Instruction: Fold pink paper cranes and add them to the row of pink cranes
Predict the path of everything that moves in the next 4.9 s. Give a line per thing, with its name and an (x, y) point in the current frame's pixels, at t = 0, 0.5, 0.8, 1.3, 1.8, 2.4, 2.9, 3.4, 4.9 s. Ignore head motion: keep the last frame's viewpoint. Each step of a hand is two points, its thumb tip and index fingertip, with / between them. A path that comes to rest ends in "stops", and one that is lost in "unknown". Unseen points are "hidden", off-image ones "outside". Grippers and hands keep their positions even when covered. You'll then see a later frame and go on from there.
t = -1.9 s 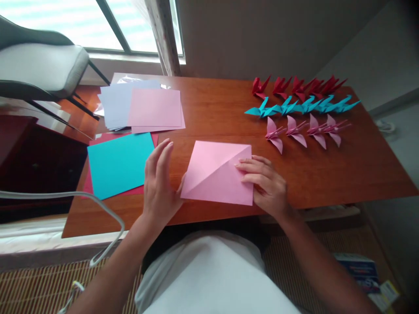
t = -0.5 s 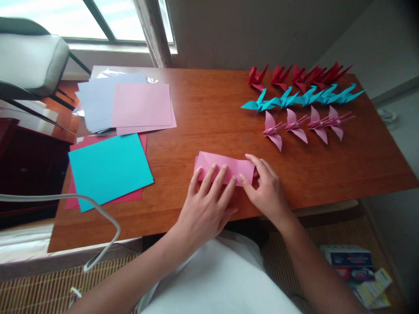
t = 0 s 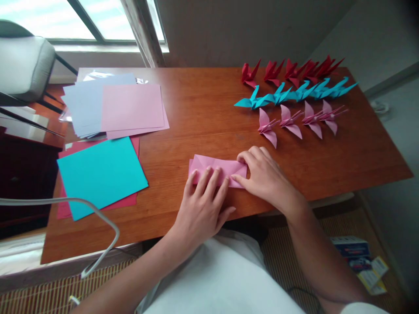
pink creased origami sheet: (218, 173) (215, 181) (217, 178) (214, 176) stops
left hand: (233, 207)/(229, 179) (205, 173)/(188, 139) (202, 172)/(193, 178) (200, 173)/(193, 155) (203, 172)/(199, 176) (201, 171)/(198, 171) (202, 172)/(198, 171) (202, 171)/(198, 171) (197, 168)/(192, 173)
right hand: (235, 174)/(238, 165) (232, 181)/(232, 173) (237, 173)/(240, 165) (236, 167)/(240, 167) (245, 164)/(249, 163) stops

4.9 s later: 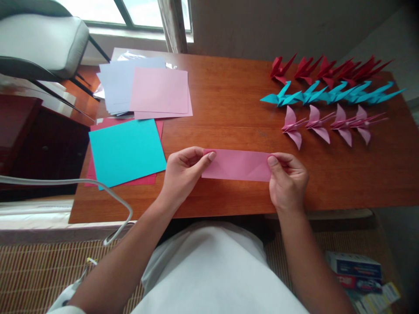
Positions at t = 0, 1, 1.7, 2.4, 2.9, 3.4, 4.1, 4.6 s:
pink creased origami sheet: (237, 165) (241, 168) (242, 173) (233, 167) stops
left hand: (220, 155)/(213, 160) (214, 160)/(213, 159) (220, 161)/(213, 160) (209, 156)/(209, 159) (207, 157)/(207, 156) (217, 161)/(231, 163) (230, 174)/(232, 167) (231, 176)/(232, 165)
right hand: (268, 158)/(270, 158) (270, 161)/(272, 161) (274, 166)/(278, 164) (258, 158)/(258, 162) (255, 158)/(256, 162) (248, 157)/(242, 162) (239, 172)/(239, 161) (240, 177)/(239, 161)

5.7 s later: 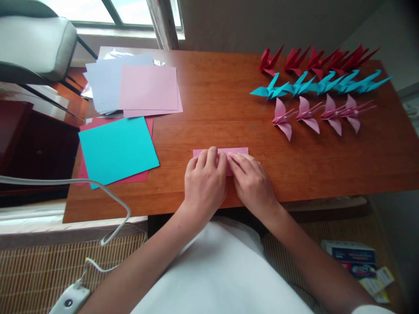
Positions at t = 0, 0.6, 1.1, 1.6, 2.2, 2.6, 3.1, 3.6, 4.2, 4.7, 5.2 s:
pink creased origami sheet: (223, 161) (221, 162) (222, 161) (221, 162) (222, 163) (223, 162) (221, 162) (223, 166) (241, 154) (223, 171) (221, 167)
left hand: (220, 168)/(224, 156) (203, 171)/(221, 159) (235, 212)/(228, 176) (227, 213)/(221, 177) (207, 209)/(199, 173) (207, 209)/(199, 174) (205, 208)/(198, 174) (206, 210)/(198, 175) (203, 204)/(201, 175) (200, 194)/(209, 182) (194, 181)/(201, 175)
right hand: (234, 170)/(227, 157) (235, 172)/(224, 158) (232, 181)/(224, 165) (237, 200)/(236, 175) (244, 194)/(250, 171) (232, 185)/(254, 153) (218, 205)/(223, 175) (249, 167)/(248, 154) (253, 170)/(246, 164) (206, 212)/(210, 193) (228, 202)/(223, 172)

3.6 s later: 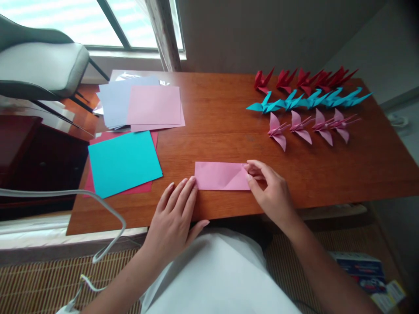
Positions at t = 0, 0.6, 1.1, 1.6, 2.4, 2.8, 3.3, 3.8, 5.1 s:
pink creased origami sheet: (223, 176) (240, 164) (224, 181) (221, 177) (221, 177) (221, 177) (224, 168) stops
left hand: (207, 220)/(200, 185) (204, 214)/(203, 185) (202, 204)/(210, 191) (196, 191)/(203, 185) (195, 191)/(211, 183) (199, 194)/(209, 186) (230, 212)/(238, 188) (242, 216)/(238, 184) (244, 211)/(238, 179)
right hand: (248, 177)/(246, 164) (252, 179)/(245, 174) (209, 221)/(211, 202) (229, 211)/(224, 182) (248, 192)/(233, 182) (246, 184)/(236, 177) (243, 175)/(245, 154) (247, 161)/(244, 153) (233, 164)/(228, 158)

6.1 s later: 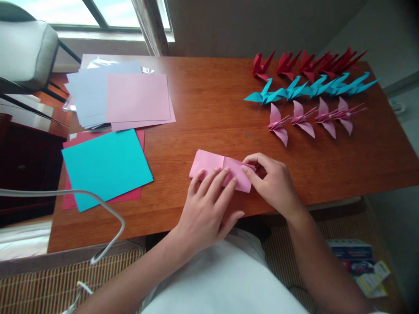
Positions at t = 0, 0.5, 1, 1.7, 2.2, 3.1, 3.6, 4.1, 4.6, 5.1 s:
pink creased origami sheet: (222, 171) (224, 183) (224, 179) (225, 181) stops
left hand: (238, 209)/(235, 179) (212, 178)/(207, 180) (209, 175)/(204, 177) (208, 177)/(203, 178) (199, 174)/(194, 175) (200, 176)/(195, 176) (201, 175)/(194, 177) (200, 176)/(194, 177) (199, 175)/(193, 177) (202, 174)/(195, 176)
right hand: (245, 168)/(243, 169) (249, 173)/(250, 172) (252, 164)/(253, 165) (254, 166)/(255, 166) (257, 167)/(259, 167) stops

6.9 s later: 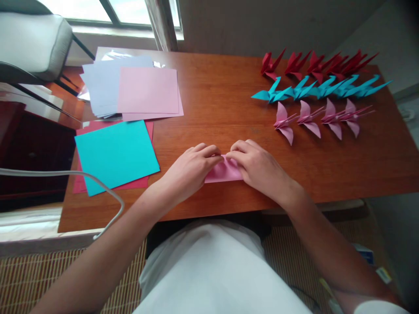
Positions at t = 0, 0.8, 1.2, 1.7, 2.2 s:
left hand: (209, 165)/(224, 164) (224, 176)/(225, 165) (225, 176)/(226, 164) (218, 176)/(224, 164) (222, 176)/(225, 163)
right hand: (232, 160)/(225, 162) (229, 172)/(227, 160) (229, 172)/(227, 161) (232, 179)/(224, 164) (233, 191)/(223, 177)

